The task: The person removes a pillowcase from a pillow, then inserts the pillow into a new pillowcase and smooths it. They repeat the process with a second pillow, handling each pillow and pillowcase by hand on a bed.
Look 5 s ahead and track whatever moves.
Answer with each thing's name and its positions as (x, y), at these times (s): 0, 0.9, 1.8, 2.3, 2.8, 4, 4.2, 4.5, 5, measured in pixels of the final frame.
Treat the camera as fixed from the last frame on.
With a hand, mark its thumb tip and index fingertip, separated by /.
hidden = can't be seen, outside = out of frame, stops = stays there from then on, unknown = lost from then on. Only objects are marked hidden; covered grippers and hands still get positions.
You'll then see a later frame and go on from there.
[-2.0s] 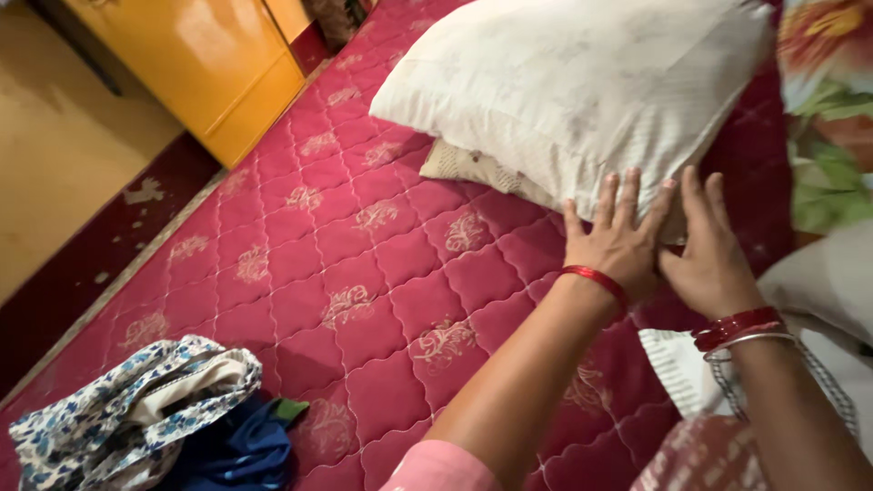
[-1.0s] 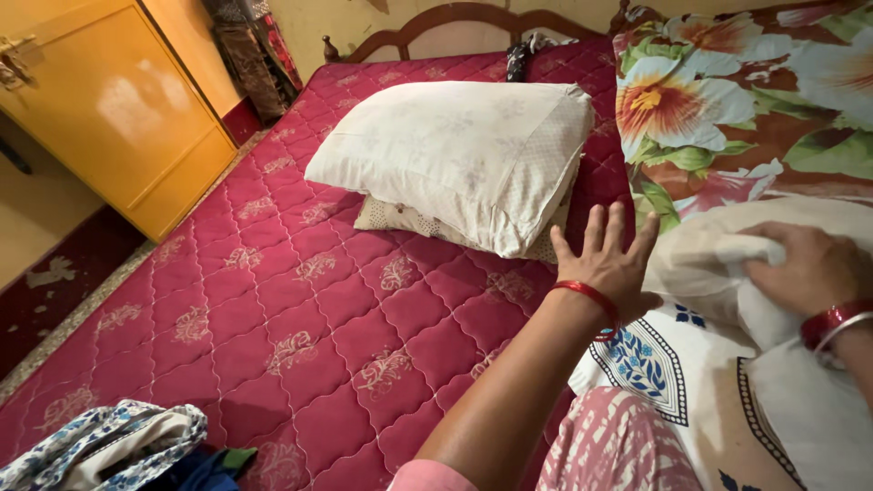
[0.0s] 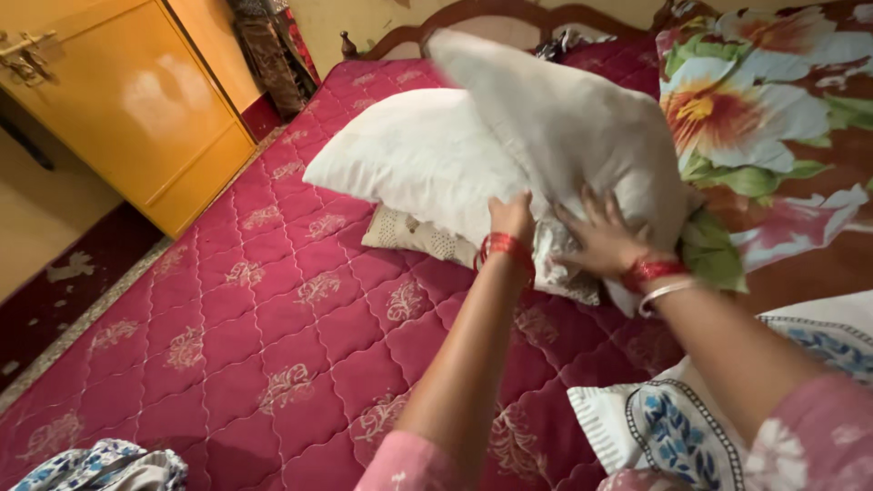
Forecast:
plain off-white pillow: (587, 143) (561, 156) stops
blue and white floral pillowcase: (723, 409) (723, 409) (723, 409) outside outside (355, 320) (357, 316) (351, 309) (343, 323)
red checkered pillow: hidden hidden hidden hidden hidden (403, 378) (404, 373) (401, 369) (387, 395)
left hand: (524, 188)/(493, 197) (708, 261)/(650, 223) outside outside (847, 361)/(776, 247) (388, 391)/(307, 379) (386, 379)/(311, 370) (383, 376)/(314, 368) (388, 409)/(316, 380)
right hand: (551, 253)/(540, 210) (724, 297)/(765, 234) outside outside outside (448, 412)/(416, 345) (443, 386)/(412, 334) (440, 388)/(413, 332) (445, 413)/(417, 352)

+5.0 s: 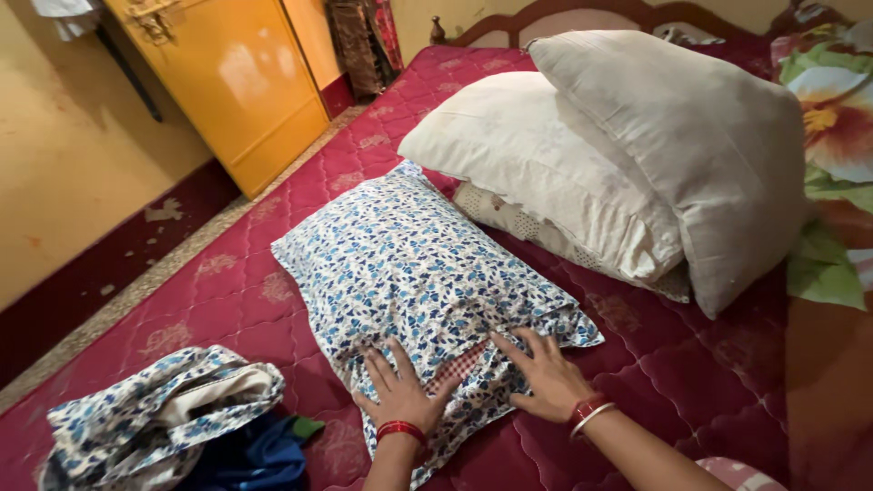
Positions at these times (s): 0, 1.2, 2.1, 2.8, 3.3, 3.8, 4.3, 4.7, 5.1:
blue and white floral pillowcase: (416, 293) (401, 293) (378, 294) (386, 295) (386, 295) (380, 291) (396, 293) stops
red checkered pillow: (457, 368) (492, 342) (438, 346) (487, 313) (484, 320) (466, 335) (475, 316) (484, 332) (482, 330)
left hand: (456, 382)/(390, 341) (462, 382)/(474, 330) (517, 311)/(484, 276) (466, 286)/(475, 299) (465, 288)/(472, 295) (444, 331)/(418, 290) (339, 384)/(336, 371) (373, 387)/(376, 382) (371, 383)/(373, 376)
right hand: (514, 398)/(493, 332) (528, 345)/(547, 296) (529, 292)/(508, 282) (519, 311)/(505, 302) (506, 339)/(517, 277) (477, 359)/(494, 289) (519, 305)/(522, 281) (510, 321)/(517, 330) (474, 362)/(499, 374)

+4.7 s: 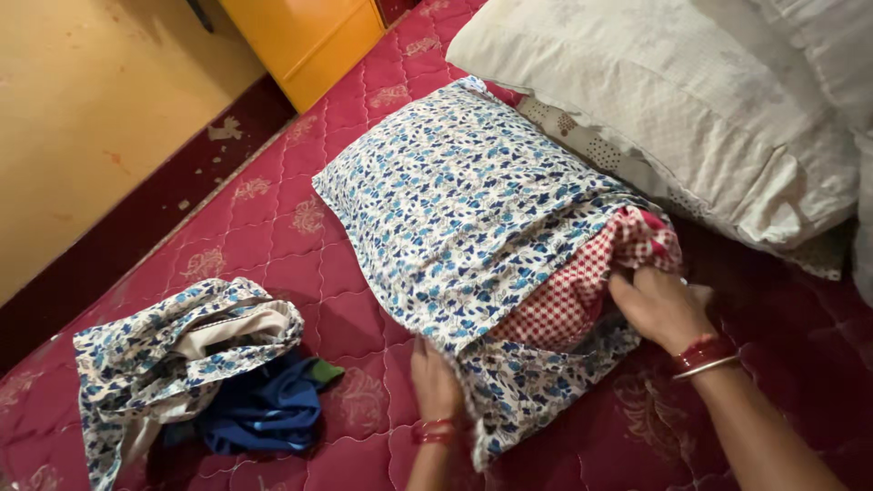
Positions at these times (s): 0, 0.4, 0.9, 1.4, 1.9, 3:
blue and white floral pillowcase: (464, 232) (467, 228) (468, 236) (470, 232) (464, 208) (466, 168)
red checkered pillow: (573, 286) (574, 290) (584, 272) (578, 270) (537, 295) (507, 291)
left hand: (435, 343)/(439, 335) (433, 337)/(436, 326) (448, 354)/(460, 338) (470, 401)/(471, 364) (370, 318)/(375, 300) (397, 237)/(398, 206)
right hand: (611, 276)/(617, 286) (560, 330)/(593, 347) (550, 301)/(537, 296) (502, 328)/(489, 330) (533, 306)/(519, 308) (578, 283)/(574, 265)

